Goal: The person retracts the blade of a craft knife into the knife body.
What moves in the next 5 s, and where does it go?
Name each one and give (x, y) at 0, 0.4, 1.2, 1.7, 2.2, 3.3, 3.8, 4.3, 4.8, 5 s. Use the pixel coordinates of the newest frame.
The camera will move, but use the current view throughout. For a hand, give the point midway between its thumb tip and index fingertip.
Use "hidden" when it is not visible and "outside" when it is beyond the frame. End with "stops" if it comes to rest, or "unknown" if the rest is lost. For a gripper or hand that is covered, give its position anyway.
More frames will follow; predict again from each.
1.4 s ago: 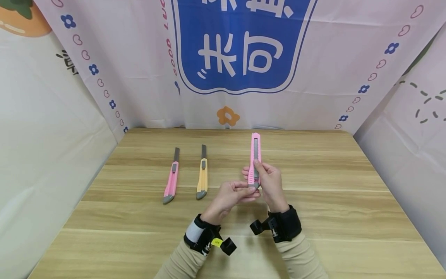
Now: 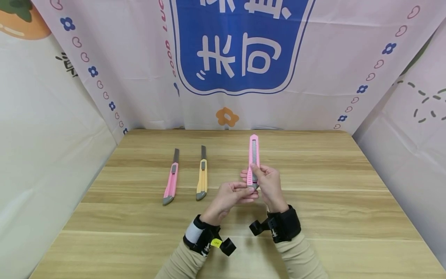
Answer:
pink craft knife: (254, 162) (254, 162) (254, 161) (254, 161) (254, 160) (246, 165) (244, 166) (236, 172) (231, 176) (231, 177)
left hand: (248, 189) (248, 189) (247, 187) (247, 187) (247, 187) (241, 180) (239, 181) (232, 185) (229, 189) (228, 190)

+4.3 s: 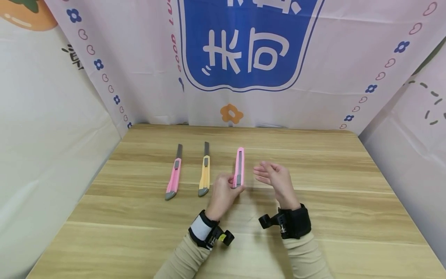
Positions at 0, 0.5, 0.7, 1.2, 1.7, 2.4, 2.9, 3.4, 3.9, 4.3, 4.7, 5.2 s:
yellow craft knife: (206, 173) (206, 173) (206, 173) (206, 173) (206, 173) (206, 173) (206, 173) (206, 172) (206, 172) (207, 172) (209, 167) (224, 162)
left hand: (235, 183) (232, 187) (231, 187) (230, 187) (230, 187) (228, 182) (205, 172) (202, 183) (202, 184) (201, 184) (203, 179) (217, 175)

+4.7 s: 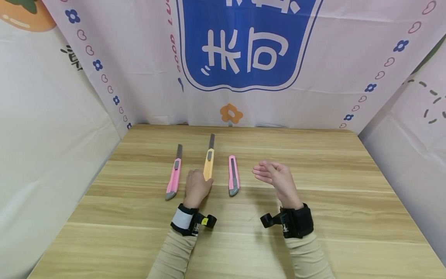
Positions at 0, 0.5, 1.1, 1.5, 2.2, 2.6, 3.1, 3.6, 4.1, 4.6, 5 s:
yellow craft knife: (208, 167) (223, 162) (245, 166) (249, 169) (255, 170) (256, 170) (255, 171) (263, 177) stops
left hand: (203, 179) (217, 175) (236, 181) (241, 184) (245, 182) (248, 192) (248, 196) (253, 202) stops
right hand: (255, 163) (252, 162) (247, 165) (246, 167) (252, 166) (252, 166) (251, 166) (256, 157) stops

